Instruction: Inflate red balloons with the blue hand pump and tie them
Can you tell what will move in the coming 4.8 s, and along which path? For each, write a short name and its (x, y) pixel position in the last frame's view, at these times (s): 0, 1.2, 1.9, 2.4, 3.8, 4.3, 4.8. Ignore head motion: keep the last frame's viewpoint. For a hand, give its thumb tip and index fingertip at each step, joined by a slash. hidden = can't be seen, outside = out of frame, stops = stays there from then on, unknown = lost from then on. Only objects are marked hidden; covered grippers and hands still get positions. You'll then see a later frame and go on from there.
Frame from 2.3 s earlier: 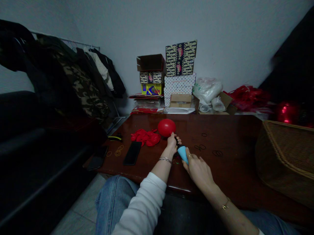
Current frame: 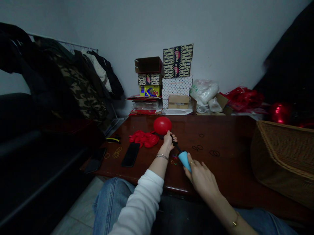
blue hand pump: (185, 161) (185, 159) (183, 155) (188, 165) (189, 166) (183, 153) (186, 163)
right hand: (187, 167)/(188, 155) (187, 166)/(188, 154) (186, 162)/(187, 150) (192, 172)/(191, 159) (193, 172)/(192, 160) (185, 159)/(187, 148) (189, 169)/(189, 158)

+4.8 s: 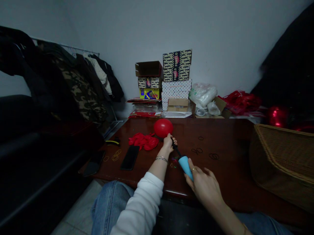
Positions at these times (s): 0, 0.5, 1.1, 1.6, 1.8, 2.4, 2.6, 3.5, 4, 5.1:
blue hand pump: (185, 166) (187, 167) (182, 157) (190, 169) (188, 168) (182, 156) (185, 160) (183, 157) (186, 166) (180, 155)
right hand: (189, 172)/(188, 161) (190, 174)/(190, 161) (184, 164)/(186, 153) (193, 177)/(192, 164) (191, 174)/(190, 161) (185, 164)/(186, 151) (187, 167)/(188, 154) (186, 164)/(187, 152) (189, 172)/(189, 159) (181, 161)/(184, 150)

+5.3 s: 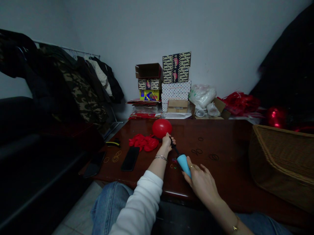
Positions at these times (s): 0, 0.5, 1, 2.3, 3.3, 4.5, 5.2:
blue hand pump: (184, 164) (187, 169) (180, 155) (181, 158) (184, 161) (185, 165) (187, 168)
right hand: (186, 170)/(187, 159) (190, 175)/(190, 163) (181, 160)/(184, 150) (182, 163)/(185, 152) (186, 166)/(188, 154) (187, 171)/(188, 158) (190, 175)/(190, 162)

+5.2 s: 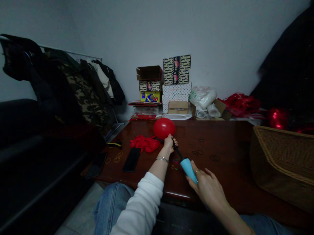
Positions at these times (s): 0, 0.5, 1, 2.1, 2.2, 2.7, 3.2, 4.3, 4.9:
blue hand pump: (188, 169) (190, 170) (182, 158) (185, 162) (184, 159) (189, 169) (191, 173) (195, 178) (183, 158)
right hand: (191, 175)/(191, 163) (192, 177)/(192, 164) (184, 163)/(187, 152) (186, 167)/(189, 156) (185, 164)/(188, 153) (191, 175)/(192, 163) (194, 179)/(194, 167) (198, 186)/(196, 172) (184, 163)/(187, 152)

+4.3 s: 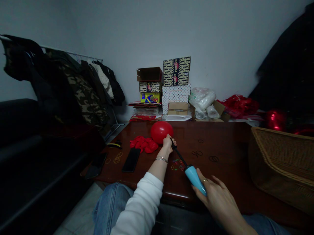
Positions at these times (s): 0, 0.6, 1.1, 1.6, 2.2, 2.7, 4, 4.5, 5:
blue hand pump: (194, 178) (182, 158) (191, 175) (187, 168) (181, 160) (192, 178) (188, 172) (181, 159) (182, 164)
right hand: (197, 186)/(195, 173) (183, 164)/(186, 153) (194, 183)/(192, 170) (189, 173)/(191, 162) (182, 165)/(186, 154) (194, 186)/(195, 172) (190, 178)/(191, 166) (182, 163)/(185, 153) (184, 169)/(187, 158)

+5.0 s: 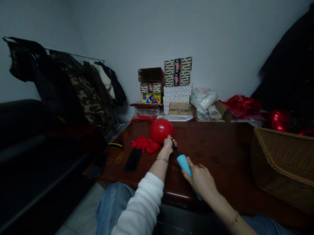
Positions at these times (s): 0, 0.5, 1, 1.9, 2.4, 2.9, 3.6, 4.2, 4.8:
blue hand pump: (184, 164) (193, 175) (181, 156) (192, 172) (181, 156) (187, 165) (188, 167) (182, 158) (195, 177)
right hand: (185, 169)/(188, 158) (196, 181)/(194, 168) (184, 161)/(185, 152) (196, 178)/(195, 165) (183, 162)/(185, 152) (190, 170)/(190, 159) (191, 172)/(191, 161) (184, 163)/(186, 153) (198, 183)/(197, 170)

